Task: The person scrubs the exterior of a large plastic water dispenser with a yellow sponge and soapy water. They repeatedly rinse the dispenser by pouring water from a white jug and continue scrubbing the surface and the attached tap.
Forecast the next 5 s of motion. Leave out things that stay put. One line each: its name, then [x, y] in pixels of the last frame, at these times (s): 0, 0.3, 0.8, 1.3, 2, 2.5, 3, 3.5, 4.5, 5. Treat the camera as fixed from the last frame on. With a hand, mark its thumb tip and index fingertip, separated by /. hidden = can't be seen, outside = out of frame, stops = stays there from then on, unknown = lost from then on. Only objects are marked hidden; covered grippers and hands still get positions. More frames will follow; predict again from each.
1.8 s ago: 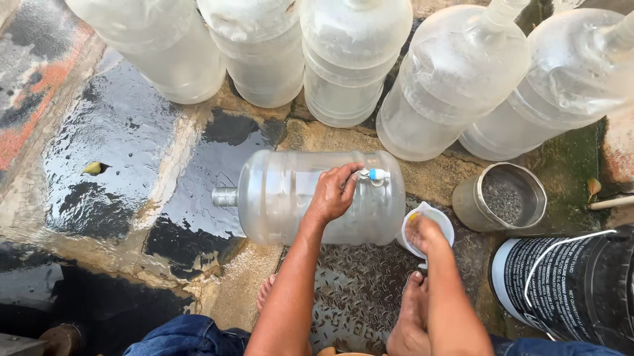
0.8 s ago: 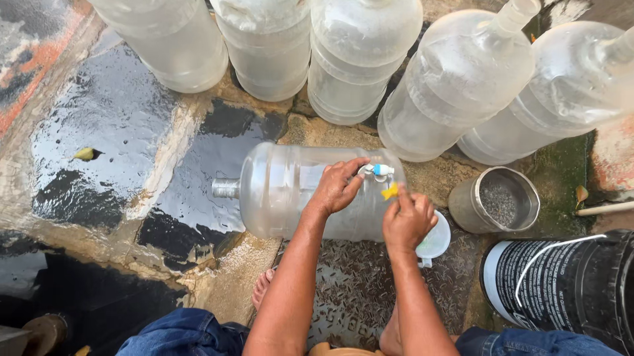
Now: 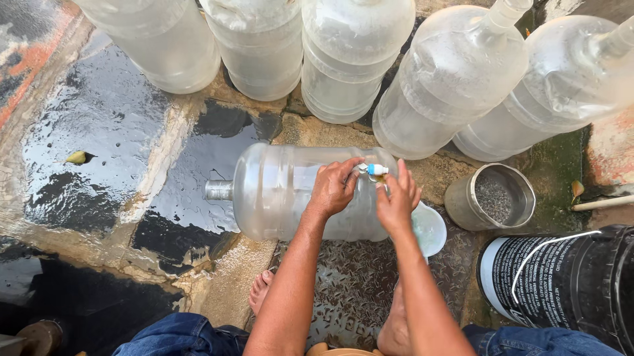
yellow sponge: [379, 184] [373, 163] [371, 197] [377, 193] [377, 179] [387, 188] [398, 184] [409, 207] [449, 247] [436, 191]
white plastic jug: [426, 230] [426, 230] [426, 230] [426, 230] [426, 230] [426, 230] [426, 230] [426, 230] [416, 241] [482, 214]
left hand: [362, 171]/[366, 155] [361, 171]/[365, 155] [369, 177]/[371, 164] [371, 178]/[370, 166] [366, 183]/[366, 170] [365, 180]/[365, 168] [364, 177]/[364, 166] [362, 177]/[363, 166] [363, 172]/[363, 156] [388, 167]/[373, 149]
right hand: [375, 183]/[378, 170] [367, 181]/[377, 167] [373, 211]/[376, 200] [388, 195]/[391, 190] [379, 196]/[381, 179] [392, 187]/[389, 181] [412, 183]/[411, 178] [414, 196]/[412, 192] [434, 234]/[446, 238] [425, 206]/[453, 188]

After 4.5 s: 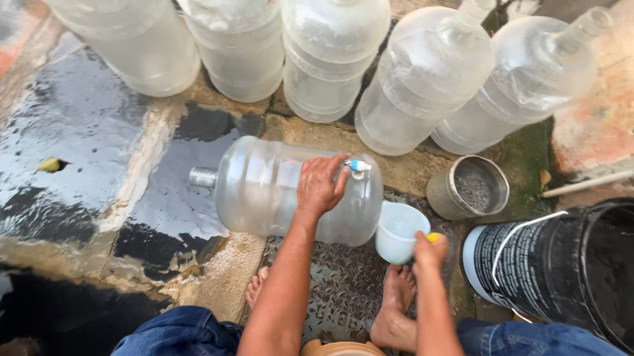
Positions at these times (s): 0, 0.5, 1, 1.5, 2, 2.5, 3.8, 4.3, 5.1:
clear plastic water dispenser with tap: [294, 190] [295, 188] [288, 188] [282, 187] [285, 183] [287, 188] [286, 191] [288, 191] [297, 174]
yellow sponge: [433, 237] [419, 181] outside [632, 281] [522, 256] [432, 236] [352, 163] [352, 163] [358, 194]
white plastic jug: [401, 232] [464, 195] outside [587, 263] [608, 253] [405, 217] [402, 225] stops
left hand: [349, 168]/[348, 152] [372, 162]/[357, 145] [349, 156]/[348, 148] [333, 156]/[332, 153] [338, 146]/[335, 141] [335, 156]/[332, 146] [338, 156]/[333, 158] [355, 172]/[340, 163] [256, 268]/[246, 284]
right hand: [418, 226]/[429, 229] [409, 196]/[434, 177] outside [606, 264]/[622, 270] outside [417, 217]/[426, 221] [359, 169]/[352, 163] [360, 167]/[353, 167] [354, 204]/[357, 198]

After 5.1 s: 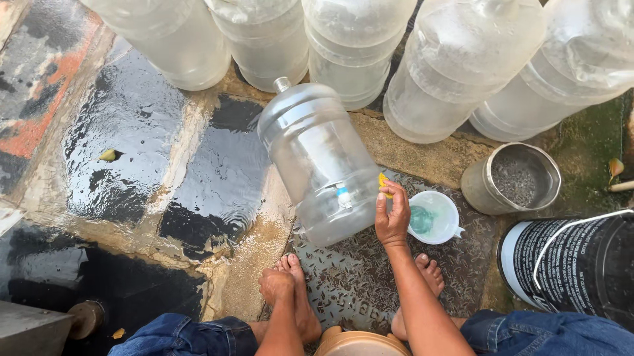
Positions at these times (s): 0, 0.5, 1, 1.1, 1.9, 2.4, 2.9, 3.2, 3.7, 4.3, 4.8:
clear plastic water dispenser with tap: [321, 163] [314, 165] [303, 165] [304, 165] [297, 164] [292, 163] [300, 160] [302, 161] [290, 171] [285, 174] [292, 171]
yellow sponge: [383, 184] [358, 195] [341, 204] [321, 212] [310, 212] [304, 213] [304, 205] [328, 195] [417, 190] [339, 202] [366, 194]
left hand: [283, 253]/[273, 268] [310, 203]/[291, 194] [293, 204]/[263, 193] [287, 206]/[254, 198] [271, 207]/[252, 206] [276, 214]/[254, 211] [278, 212]/[261, 208] [278, 205]/[257, 200] [272, 219]/[263, 212] [278, 219]/[267, 214] [266, 219]/[245, 217]
right hand: [379, 194]/[383, 189] [352, 211]/[352, 207] [348, 218]/[347, 213] [335, 225]/[334, 220] [424, 212]/[423, 209] [310, 225]/[303, 210] [315, 224]/[320, 207] [338, 210]/[338, 191] [414, 195]/[418, 192] [343, 217]/[336, 212] [363, 195]/[366, 190]

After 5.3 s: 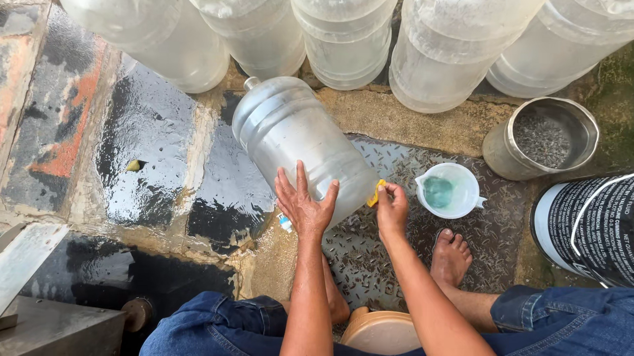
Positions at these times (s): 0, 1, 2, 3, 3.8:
clear plastic water dispenser with tap: [301, 153] [298, 153] [301, 152] [330, 167] [332, 178]
yellow sponge: [376, 193] [362, 199] [375, 174] [396, 166] hidden
left hand: [341, 180]/[299, 155] [335, 181]/[294, 155] [340, 189]/[300, 160] [364, 234]/[354, 208] [257, 98]/[222, 121]
right hand: [373, 189]/[375, 187] [368, 189]/[372, 188] [368, 179]/[365, 172] [395, 164]/[391, 156] [433, 189]/[438, 186]

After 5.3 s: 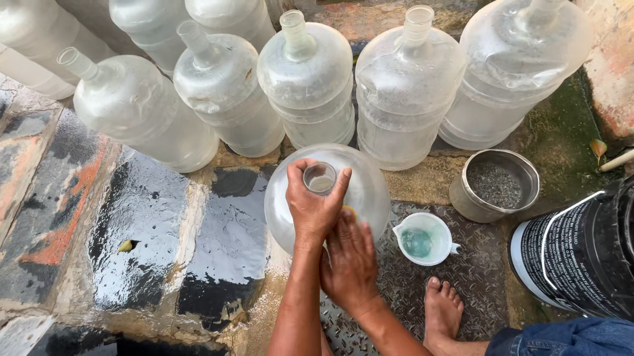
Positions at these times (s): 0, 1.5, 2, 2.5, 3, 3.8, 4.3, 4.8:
clear plastic water dispenser with tap: [327, 201] [292, 237] [315, 225] [314, 222] [304, 234] [287, 252] [316, 228] [322, 212]
yellow sponge: [348, 213] [403, 226] [374, 195] [367, 197] [347, 204] [326, 204] [355, 194] [391, 182]
left hand: [349, 177]/[318, 166] [275, 234]/[230, 214] [326, 218]/[296, 188] [334, 208]/[301, 186] [264, 227]/[238, 210] [214, 243]/[189, 236] [316, 222]/[290, 197] [344, 200]/[313, 175]
right hand: [328, 243]/[344, 208] [405, 232]/[404, 226] [377, 206]/[377, 195] [355, 229]/[367, 197] [362, 224]/[362, 192] [323, 225]/[326, 203] [410, 238]/[409, 234] [369, 213]/[368, 192]

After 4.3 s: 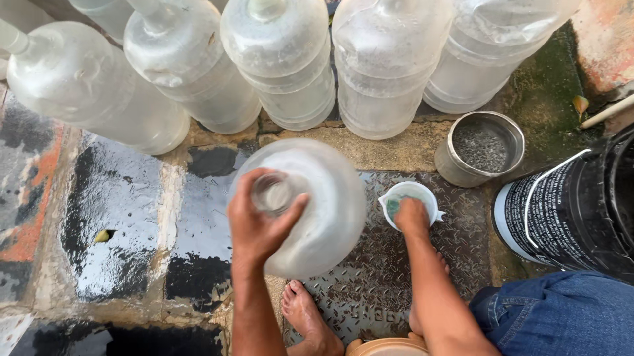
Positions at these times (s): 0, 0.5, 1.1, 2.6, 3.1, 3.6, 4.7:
clear plastic water dispenser with tap: [299, 208] [303, 191] [308, 190] [265, 221] [342, 95] [354, 52] [270, 170]
yellow sponge: [339, 168] [375, 153] [366, 157] [372, 204] outside hidden [406, 239]
left hand: [298, 201]/[268, 177] [326, 177]/[292, 152] [330, 170]/[297, 149] [163, 241]/[124, 230] [320, 203]/[308, 180] [350, 181]/[340, 162] [138, 219]/[145, 199]
right hand: [396, 207]/[395, 203] [353, 188]/[352, 165] [328, 204]/[347, 166] [393, 172]/[376, 182] outside [323, 178]/[321, 182] [407, 206]/[429, 207]

